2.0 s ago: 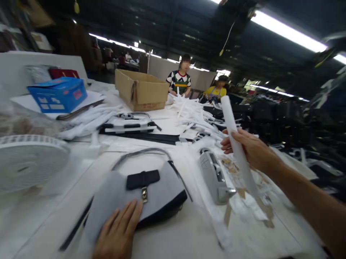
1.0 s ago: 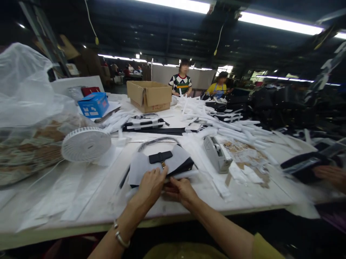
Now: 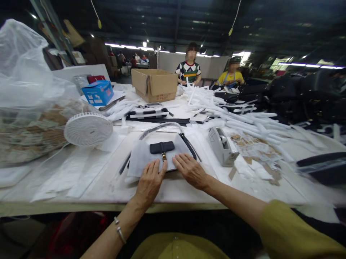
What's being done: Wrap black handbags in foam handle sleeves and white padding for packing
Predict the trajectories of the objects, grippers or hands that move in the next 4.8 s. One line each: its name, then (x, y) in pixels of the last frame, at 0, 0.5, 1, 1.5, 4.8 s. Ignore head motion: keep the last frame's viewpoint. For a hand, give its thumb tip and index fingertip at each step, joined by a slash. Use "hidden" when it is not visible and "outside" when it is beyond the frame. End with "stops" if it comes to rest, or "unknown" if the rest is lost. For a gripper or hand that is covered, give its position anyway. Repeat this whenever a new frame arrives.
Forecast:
left hand: (157, 173)/(166, 162) (159, 169)/(166, 162) (157, 168)/(166, 161) (160, 160)/(169, 152) (153, 167)/(160, 162)
right hand: (181, 166)/(173, 160) (178, 169)/(171, 160) (174, 170)/(169, 159) (177, 162)/(172, 149) (225, 146)/(219, 134)

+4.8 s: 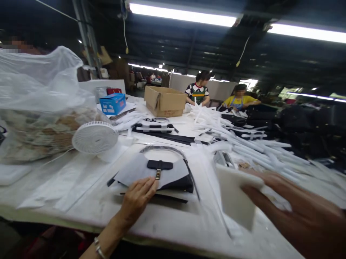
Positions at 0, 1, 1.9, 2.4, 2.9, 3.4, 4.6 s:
white rectangular foam pad: (238, 194) (150, 169) (150, 170) (154, 173) (156, 176) (152, 175) (151, 178)
left hand: (150, 188)/(159, 184) (150, 188)/(157, 183) (147, 187)/(156, 183) (146, 190)/(153, 181) (148, 192)/(156, 182) (149, 193)/(157, 183) (152, 195)/(157, 186)
right hand: (232, 179)/(225, 164) (164, 180)/(159, 171) (161, 182)/(153, 178) (152, 198)/(154, 181) (161, 189)/(156, 176) (157, 186)/(159, 174) unknown

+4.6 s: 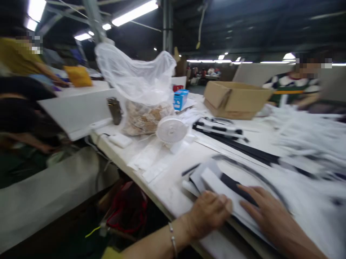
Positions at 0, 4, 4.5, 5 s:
white rectangular foam pad: (224, 191) (235, 196) stops
thin white wrapping strip: (159, 165) (154, 168) (154, 167) (225, 147)

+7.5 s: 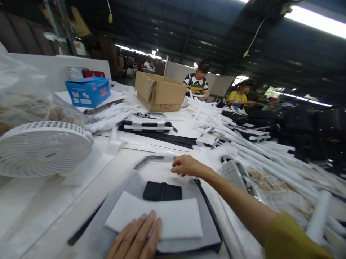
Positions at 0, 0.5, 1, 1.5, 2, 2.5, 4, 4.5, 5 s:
thin white wrapping strip: (170, 160) (170, 166) (176, 164) (173, 217) (175, 242) (177, 241) (181, 240) (182, 241) outside
right hand: (175, 168)/(177, 166) (168, 167)/(169, 164) (176, 151)/(179, 152) (180, 244)/(171, 242) outside outside outside/(199, 253) outside outside

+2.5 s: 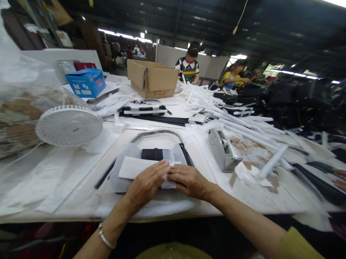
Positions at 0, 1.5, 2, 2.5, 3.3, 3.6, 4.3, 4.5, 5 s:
thin white wrapping strip: (169, 171) (172, 170) (172, 171) (168, 194) (168, 195) (171, 199) (173, 199) (177, 210) (181, 197)
left hand: (163, 178)/(169, 170) (163, 180)/(173, 173) (162, 183)/(175, 177) stops
right hand: (174, 185)/(167, 180) (182, 185)/(181, 172) (182, 192)/(178, 182) (179, 211)/(173, 213) (179, 213)/(172, 211) (180, 209)/(175, 210) (189, 216)/(176, 207) (185, 212)/(174, 203) (184, 187)/(177, 189)

